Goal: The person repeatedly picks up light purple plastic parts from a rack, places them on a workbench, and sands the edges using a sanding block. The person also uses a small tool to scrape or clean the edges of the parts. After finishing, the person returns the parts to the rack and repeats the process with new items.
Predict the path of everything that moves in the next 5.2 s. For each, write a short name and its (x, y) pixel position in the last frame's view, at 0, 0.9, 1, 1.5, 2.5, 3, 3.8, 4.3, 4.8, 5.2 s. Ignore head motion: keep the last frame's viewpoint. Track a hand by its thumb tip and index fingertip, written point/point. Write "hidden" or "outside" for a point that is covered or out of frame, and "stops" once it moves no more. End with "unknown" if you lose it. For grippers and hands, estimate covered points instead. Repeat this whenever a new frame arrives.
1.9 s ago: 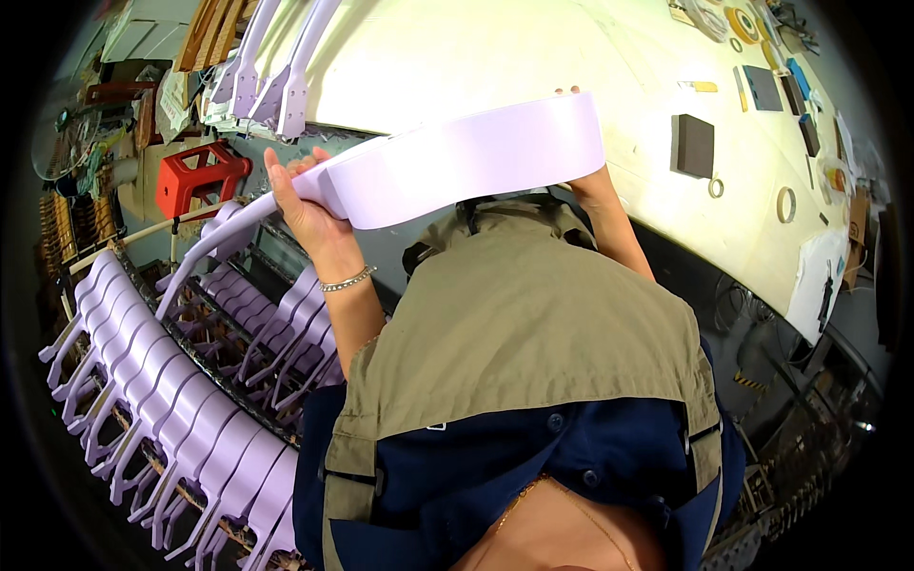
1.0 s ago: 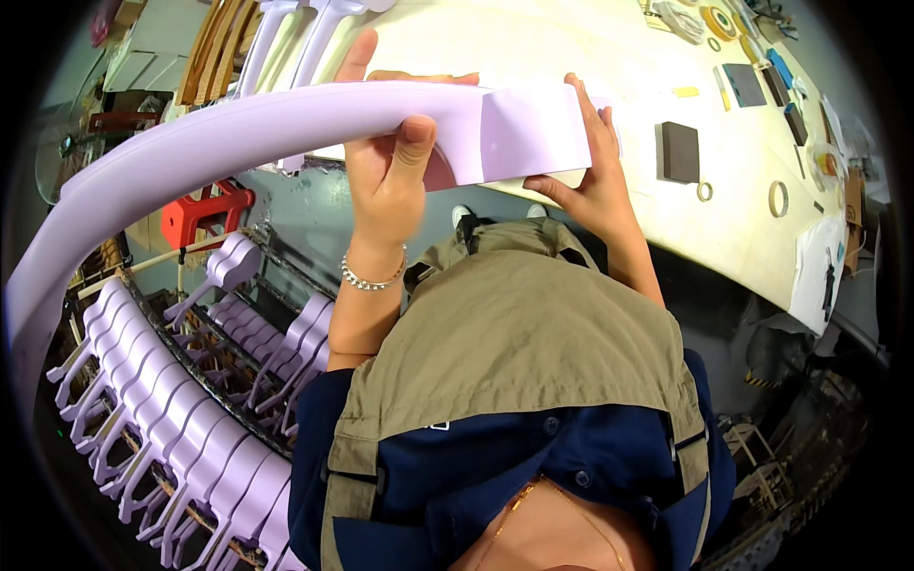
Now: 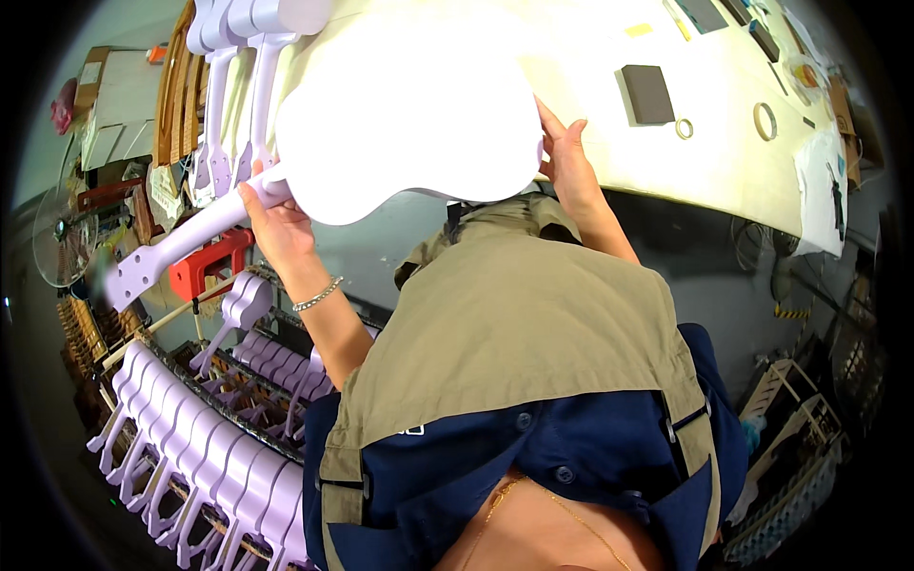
light purple ukulele: (340, 150) (406, 148) (412, 146) (401, 147) (449, 122) (441, 116) (286, 129) outside (443, 6) (411, 13)
left hand: (238, 189)/(259, 166) (272, 189)/(283, 143) (274, 168)/(277, 132) (270, 151)/(249, 135) (252, 172)/(265, 119) (247, 172)/(241, 104) (267, 52)/(248, 40) outside unknown
right hand: (588, 116)/(529, 99) (569, 165)/(571, 122) (584, 147)/(569, 114) (587, 109)/(554, 114) (575, 135)/(560, 96) (577, 116)/(541, 108) (580, 98)/(524, 118) (406, 69)/outside (410, 28)/outside outside

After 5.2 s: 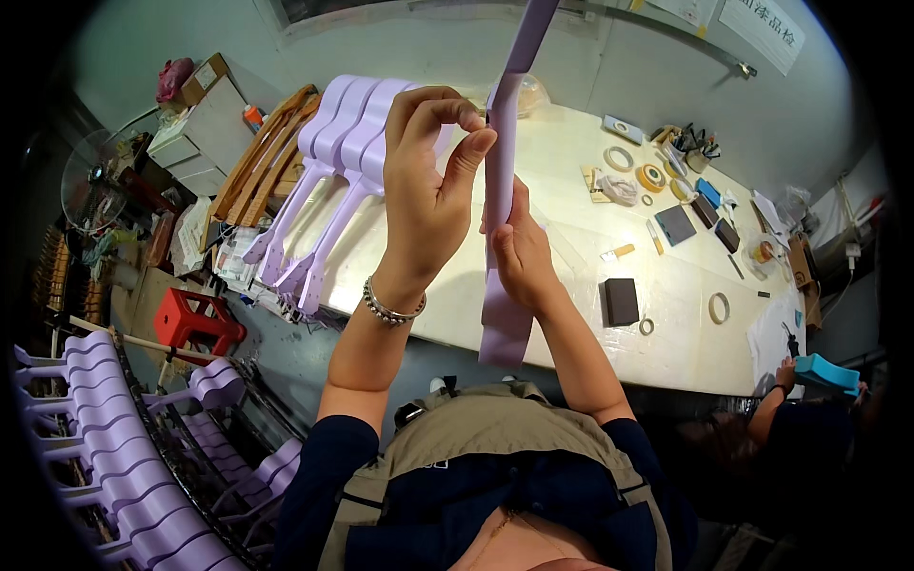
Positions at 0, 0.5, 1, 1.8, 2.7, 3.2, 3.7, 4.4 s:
light purple ukulele: (500, 228) (547, 233) (543, 258) (540, 263) (536, 271) (549, 308) (530, 309) (538, 308)
thin purple strip of masking tape: (486, 126) (468, 320) (262, 298) (231, 398) hidden hidden hidden hidden
left hand: (493, 132)/(477, 127) (408, 379)/(402, 382) (209, 303)/(213, 308) (253, 369)/(251, 367) (296, 260)/(302, 234) (419, 256)/(418, 243) (520, 245)/(526, 261) (534, 270)/(525, 261)
right hand: (498, 220)/(502, 173) (533, 148)/(557, 130) (573, 226)/(533, 180) (588, 216)/(578, 193) (566, 243)/(621, 221) (526, 251)/(518, 253) (537, 248)/(540, 253) (614, 255)/(619, 249)

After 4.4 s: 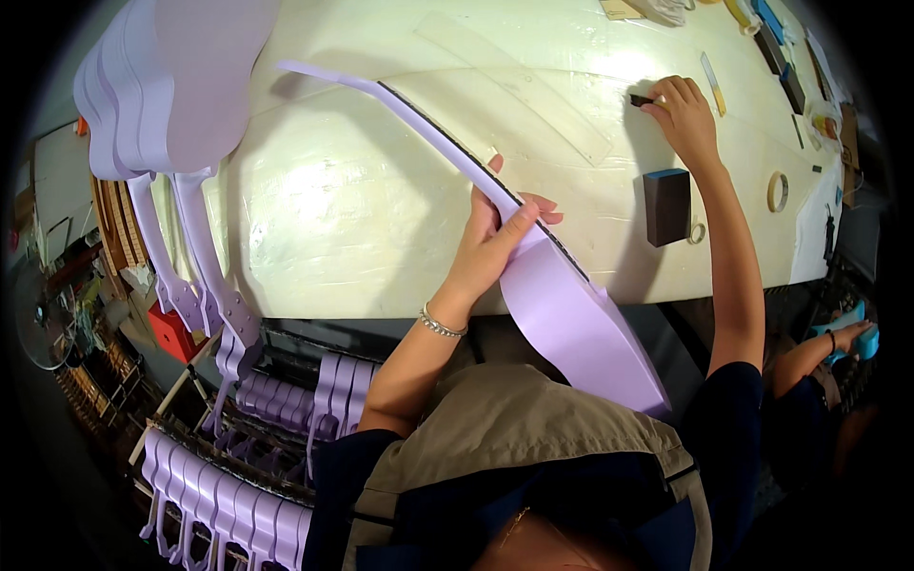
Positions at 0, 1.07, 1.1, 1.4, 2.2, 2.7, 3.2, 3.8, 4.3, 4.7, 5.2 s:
scraper blade with wide yellow handle: (646, 100) (544, 79) (529, 74) (426, 43) (414, 57) (470, 80) (525, 126) (586, 212) (597, 216) (608, 224) (630, 79)
left hand: (522, 200)/(498, 157) (547, 223)/(505, 160) (547, 224)/(505, 160) (551, 231)/(509, 160) (557, 231)/(508, 159) (554, 231)/(511, 161) (537, 220)/(510, 161) (476, 210)/(501, 160) (470, 208)/(502, 156) (465, 205)/(503, 155) (536, 212)/(496, 160)
right hand: (649, 105)/(656, 95) (532, 83)/(517, 78) (517, 87)/(505, 79) (416, 73)/(410, 68) (413, 80)/(402, 78) (459, 106)/(447, 103) (510, 146)/(501, 143) (567, 216)/(554, 208) (577, 227)/(563, 217) (577, 225)/(572, 220) (655, 192)/(683, 155)

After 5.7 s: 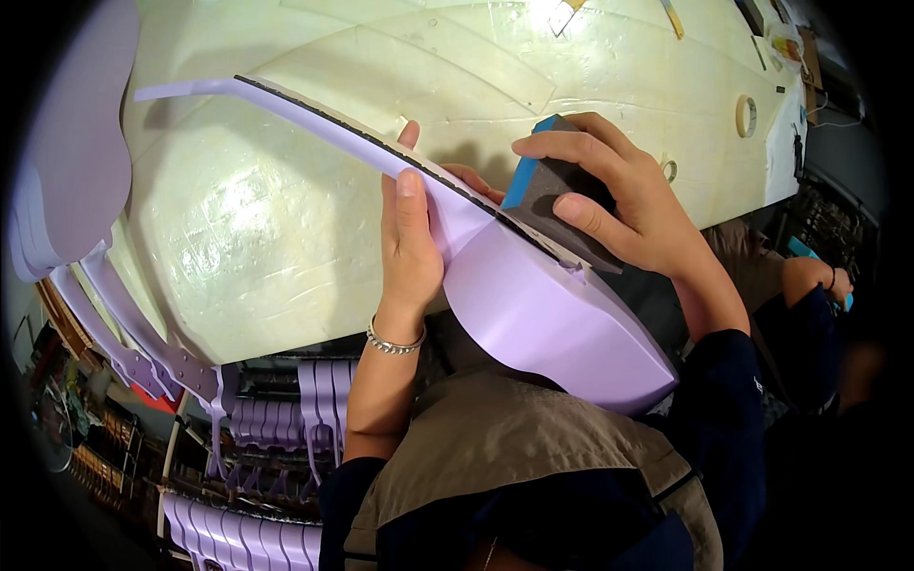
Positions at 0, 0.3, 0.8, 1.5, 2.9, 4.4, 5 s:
light purple ukulele: (486, 257) (488, 260) (488, 257) (485, 249) (501, 247) (383, 143) (381, 149)
dark sanding block with blue ends: (564, 196) (559, 199) (551, 194) (473, 151) (337, 8) (589, 241) (586, 241)
left hand: (403, 168)/(411, 132) (394, 170)/(415, 131) (393, 170)/(420, 130) (408, 177)/(420, 127) (455, 168)/(445, 131) (376, 41)/(360, 2) (372, 31)/(351, 19)
right hand: (556, 208)/(536, 149) (541, 213)/(528, 161) (526, 201)/(515, 152) (414, 119)/(409, 91) outside (585, 251)/(590, 212) (579, 252)/(587, 214)

